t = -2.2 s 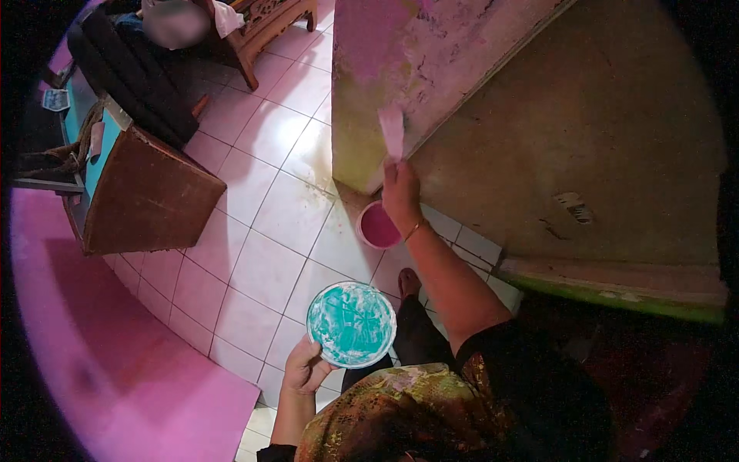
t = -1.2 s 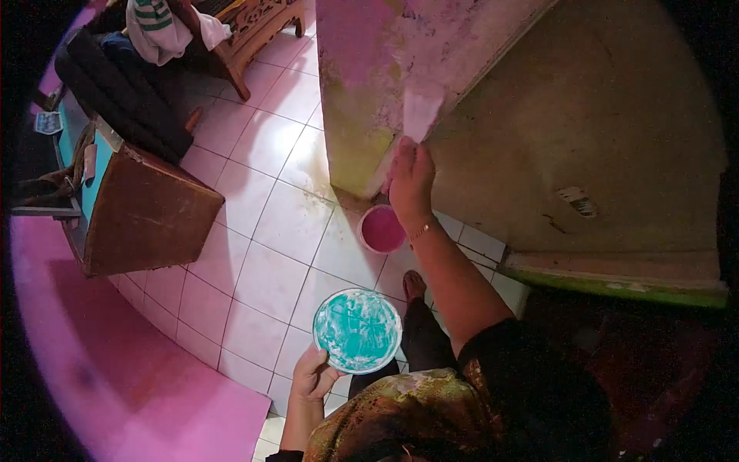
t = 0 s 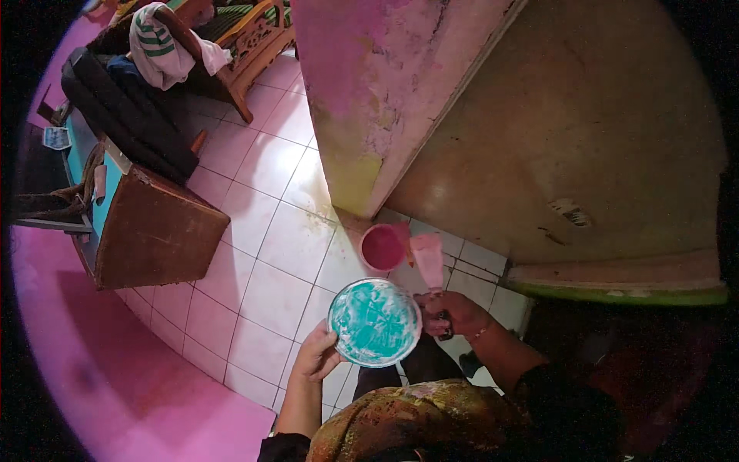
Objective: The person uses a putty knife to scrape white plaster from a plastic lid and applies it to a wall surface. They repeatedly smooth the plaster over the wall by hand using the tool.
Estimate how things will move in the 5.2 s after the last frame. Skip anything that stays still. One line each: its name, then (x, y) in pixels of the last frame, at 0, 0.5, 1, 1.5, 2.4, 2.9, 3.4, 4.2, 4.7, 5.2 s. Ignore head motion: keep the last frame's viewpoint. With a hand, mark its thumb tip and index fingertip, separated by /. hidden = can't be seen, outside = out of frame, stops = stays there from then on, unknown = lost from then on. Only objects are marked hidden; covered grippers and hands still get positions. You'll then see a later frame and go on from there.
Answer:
teal plastic lid with plaster: (374, 322) (404, 315) (412, 318) (414, 319) (416, 311) (416, 308) (419, 302) (420, 299) (427, 296) (407, 290)
putty knife with black handle: (434, 285) (487, 280) (489, 279) (489, 274) (488, 264) (483, 255) (488, 247) (481, 237) (490, 233) (476, 220)
left hand: (333, 333)/(347, 315) (280, 245)/(283, 233) (260, 81)/(237, 79) (247, 83)/(240, 76) (263, 0)/outside outside outside outside outside (275, 93)/(251, 88)
right hand: (427, 303)/(421, 312) (459, 313)/(458, 312) (463, 313)/(477, 310) (466, 313)/(471, 305) (466, 294)/(467, 294) (467, 292)/(470, 285) (468, 287)/(474, 278) (469, 275)/(473, 271) (478, 271)/(477, 267) (463, 259)/(468, 258)

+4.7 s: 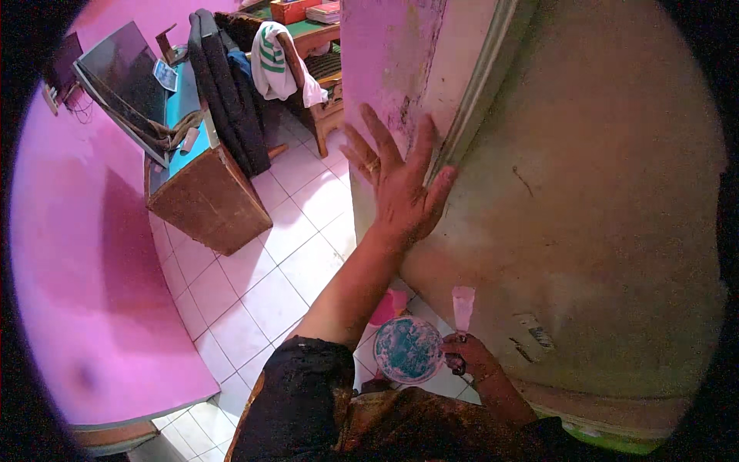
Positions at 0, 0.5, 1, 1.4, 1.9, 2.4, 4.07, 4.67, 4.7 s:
teal plastic lid with plaster: (409, 350) (400, 342) (317, 307) (289, 263) (292, 269) (292, 263) (303, 265) (290, 254) (286, 253)
putty knife with black handle: (462, 329) (456, 320) (410, 282) (407, 277) (319, 267) (337, 277) (328, 255) (319, 290) (325, 296)
left hand: (454, 171)/(429, 122) (391, 231)/(376, 212) (252, 282)/(301, 281) (239, 236)/(281, 238) (249, 244)/(284, 248) (247, 241)/(279, 243) (264, 242)/(292, 243) (264, 236)/(295, 237) (256, 235)/(288, 235)
right hand: (445, 348)/(445, 345) (439, 338)/(442, 338) (378, 301)/(376, 300) (396, 319)/(404, 292) (347, 290)/(333, 264) (365, 305)/(350, 280) (341, 284)/(339, 271) (344, 306)/(343, 294) (347, 310)/(343, 294)

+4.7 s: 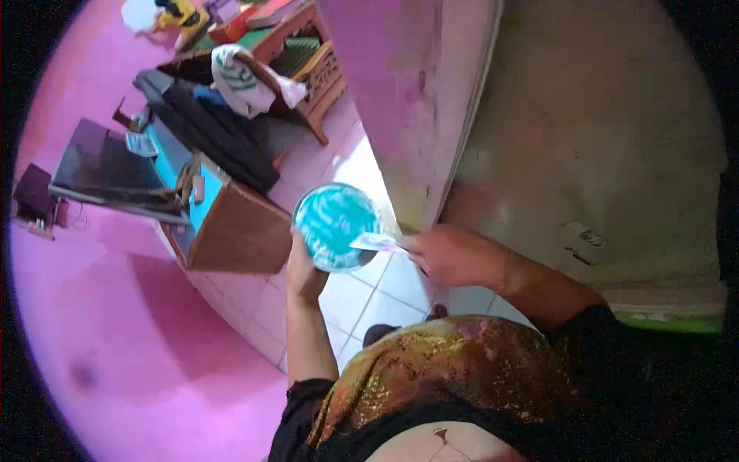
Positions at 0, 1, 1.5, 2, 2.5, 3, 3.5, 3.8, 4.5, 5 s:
teal plastic lid with plaster: (337, 228) (321, 233) (312, 199) (306, 170) (310, 171) (314, 176) (314, 174) (309, 169) (311, 172) (311, 177)
putty knife with black handle: (393, 245) (444, 239) (440, 240) (421, 210) (401, 216) (396, 192) (393, 214) (372, 192) (403, 176) (387, 172)
left hand: (302, 224)/(331, 210) (297, 216)/(317, 218) (285, 185)/(307, 186) (283, 150)/(304, 153) (287, 148)/(309, 151) stops
right hand: (419, 247)/(408, 236) (425, 250)/(458, 232) (419, 249)/(455, 235) (401, 212)/(442, 210) (387, 209)/(407, 211) (347, 181)/(359, 195) (371, 203)/(383, 212) (342, 198)/(386, 202) (357, 178)/(403, 183) (357, 182)/(402, 184)

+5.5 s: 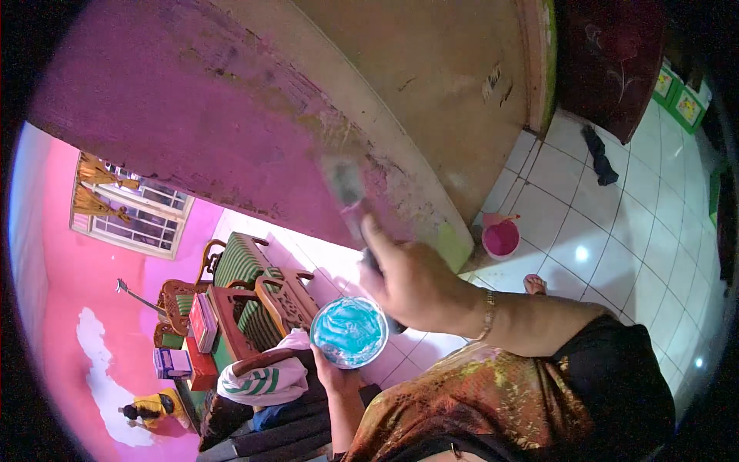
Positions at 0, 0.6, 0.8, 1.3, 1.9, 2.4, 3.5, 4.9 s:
putty knife with black handle: (358, 222) (377, 201) (379, 211) (400, 217) (448, 181) (383, 188) (405, 182) (425, 180)
right hand: (358, 265)/(365, 207) (365, 237)/(382, 188) (375, 248)/(387, 199) (405, 252)/(405, 211) (441, 210)/(442, 190) (393, 219)/(386, 181) (411, 208)/(405, 171) (441, 204)/(429, 174)

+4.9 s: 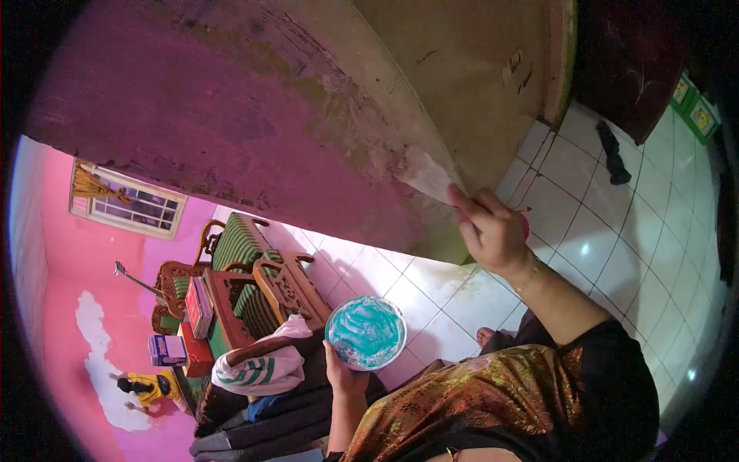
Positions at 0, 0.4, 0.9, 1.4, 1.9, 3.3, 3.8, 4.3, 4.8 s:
teal plastic lid with plaster: hidden (371, 330) (370, 332) (379, 342) (441, 314) (532, 234) (528, 237) (521, 238) (519, 239)
putty knife with black handle: (446, 192) (415, 173) (390, 174) (386, 205) (490, 268) (545, 214) (541, 249) (557, 239) (561, 227)
right hand: (461, 218)/(451, 186) (445, 195)/(429, 174) (423, 205)/(401, 174) (416, 228)/(395, 207) (505, 281)/(496, 260) (570, 235)/(552, 215) (571, 264)/(552, 244) (581, 254)/(568, 239) (580, 238)/(567, 228)

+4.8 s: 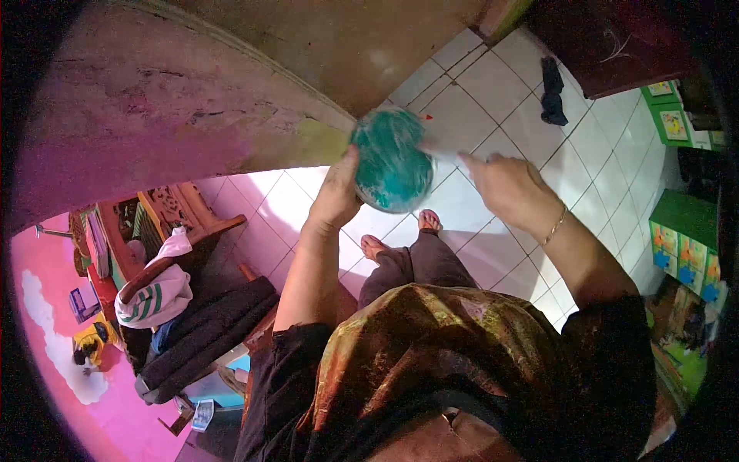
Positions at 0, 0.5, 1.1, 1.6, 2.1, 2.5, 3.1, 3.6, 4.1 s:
teal plastic lid with plaster: (391, 159) (406, 185) (359, 238) (322, 278) (322, 272) (314, 276) (325, 274) (320, 278) (317, 279)
putty knife with black handle: (454, 155) (444, 153) (316, 140) (253, 97) (200, 87) (213, 109) (195, 96) (188, 125) (218, 122)
left hand: (351, 145)/(376, 141) (370, 158)/(391, 160) (321, 227)/(342, 223) (286, 266)/(312, 265) (286, 261)/(309, 257) (280, 264)/(305, 260) (288, 265)/(314, 261) (284, 268)/(308, 265) (283, 269)/(306, 267)
right hand: (477, 176)/(462, 158) (470, 181)/(456, 156) (346, 173)/(321, 132) (273, 125)/(247, 100) (241, 124)/(203, 95) (240, 142)/(189, 116) (236, 139)/(194, 107) (198, 142)/(200, 144) (226, 136)/(241, 152)

